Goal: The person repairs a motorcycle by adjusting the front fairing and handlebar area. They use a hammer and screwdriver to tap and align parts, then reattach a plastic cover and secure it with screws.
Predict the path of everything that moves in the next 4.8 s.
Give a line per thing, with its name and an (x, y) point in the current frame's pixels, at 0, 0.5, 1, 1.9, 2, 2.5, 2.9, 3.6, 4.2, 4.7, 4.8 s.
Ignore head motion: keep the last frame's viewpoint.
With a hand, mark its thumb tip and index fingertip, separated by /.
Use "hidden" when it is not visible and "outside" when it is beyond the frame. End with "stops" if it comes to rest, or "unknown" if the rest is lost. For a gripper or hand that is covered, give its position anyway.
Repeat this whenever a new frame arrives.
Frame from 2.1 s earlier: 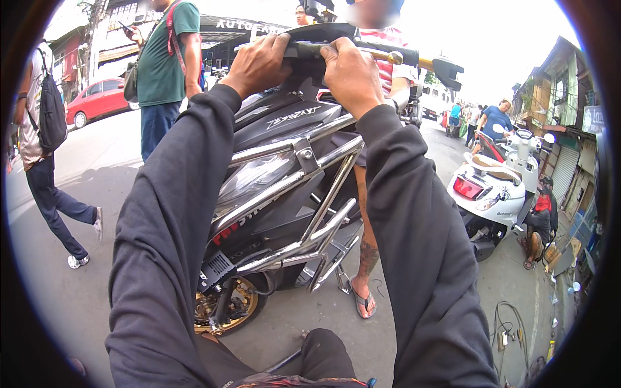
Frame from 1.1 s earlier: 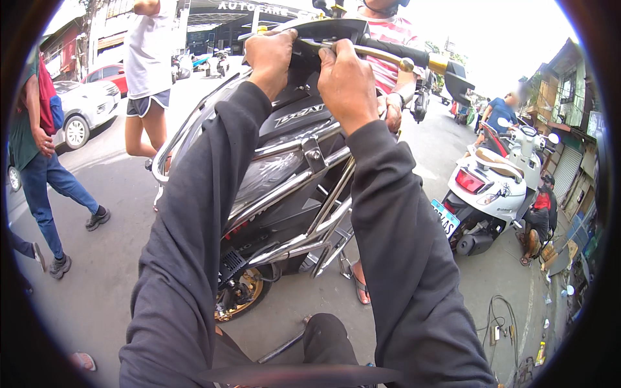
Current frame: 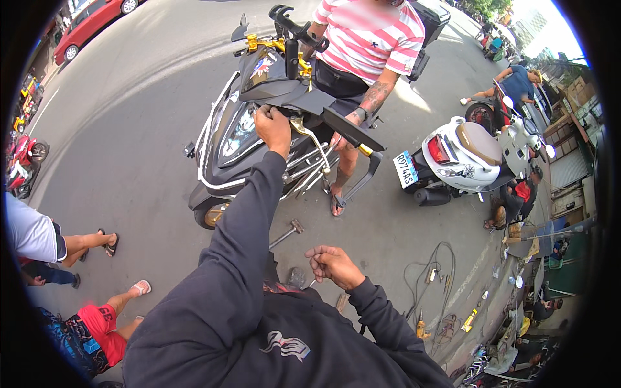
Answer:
small black plastic winglet: (289, 113) (289, 135) (289, 131) (287, 123) (285, 122) (284, 122) (286, 123) (281, 117) stops
left hand: (274, 109)/(272, 108) (277, 114)/(279, 112) (281, 110)/(282, 107) (279, 108)/(278, 104) (278, 108)/(277, 103) (275, 108)/(274, 104) (280, 107)/(280, 105) (282, 112)/(282, 108) stops
right hand: (317, 255)/(308, 254) (300, 141)/(293, 151) (295, 135)/(287, 148) (291, 133)/(288, 146) (290, 133)/(287, 145) (289, 133)/(282, 147) (291, 133)/(292, 145) (293, 102)/(291, 115) (297, 107)/(300, 118) (297, 113)/(302, 124) (295, 113)/(298, 121)

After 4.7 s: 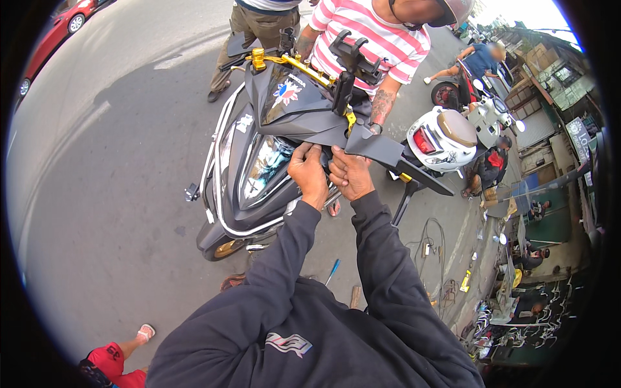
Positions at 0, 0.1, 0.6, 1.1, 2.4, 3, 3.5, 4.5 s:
scooter handlebar with black plastic cowl: (305, 123) (304, 122) (320, 120) stops
left hand: (317, 145)/(315, 142) (317, 144)/(315, 142) (296, 180)/(316, 187) (285, 200)/(307, 202) (333, 222)/(332, 212) (292, 189)/(285, 166) (280, 184)/(277, 160) (290, 191)/(296, 172)
right hand: (335, 147)/(344, 160) (336, 148)/(341, 158) (315, 209)/(311, 193) (340, 223)/(340, 203) (351, 215)/(346, 214) (337, 190)/(333, 189) (314, 188)/(312, 186) (341, 220)/(341, 217)

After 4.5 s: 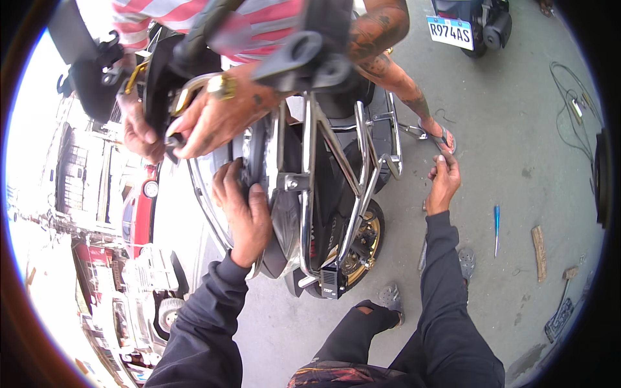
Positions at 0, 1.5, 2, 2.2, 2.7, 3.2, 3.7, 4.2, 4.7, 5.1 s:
scooter handlebar with black plastic cowl: (163, 92) (169, 97) (169, 99) (172, 91) (169, 95) (181, 88) (168, 98) (175, 97) stops
small black plastic winglet: hidden (161, 140) (165, 141) (166, 141) (173, 138) (170, 122) (157, 127) (163, 125) (166, 129) (163, 132)
left hand: (255, 191)/(236, 164) (174, 130)/(180, 130) (180, 137)/(186, 128) (182, 134)/(188, 127) (184, 125)/(194, 127) (185, 121)/(184, 124) (179, 124)/(182, 128) (182, 125)/(186, 125) (157, 148)/(160, 139) (148, 144)/(157, 136)
right hand: (436, 158)/(436, 153) (186, 105)/(178, 60) (184, 115)/(179, 59) (182, 114)/(189, 57) (182, 110)/(173, 54) (194, 102)/(190, 63) (186, 113)/(172, 60) (190, 102)/(176, 58) (194, 98)/(178, 65) (188, 96)/(177, 62)

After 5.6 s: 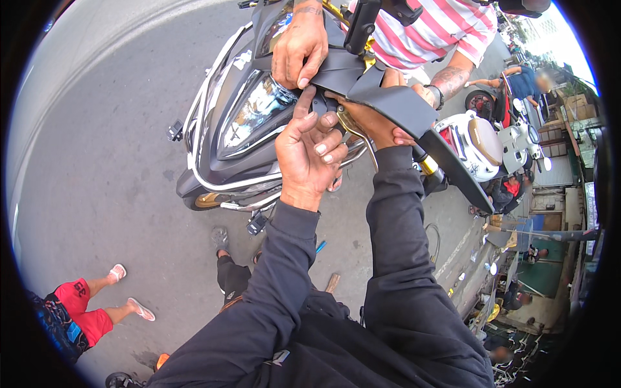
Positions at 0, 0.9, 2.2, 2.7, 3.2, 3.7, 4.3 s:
left hand: (307, 113)/(314, 88) (281, 86)/(281, 42) (275, 96)/(292, 103) (281, 103)/(311, 104) (274, 102)/(313, 97) (267, 102)/(315, 97) (258, 101)/(312, 98)
right hand: (343, 92)/(371, 78) (317, 115)/(326, 106) (343, 104)/(327, 103) (345, 104)/(330, 103) (349, 102)/(327, 100) (348, 102)/(329, 99) (340, 103)/(324, 98)

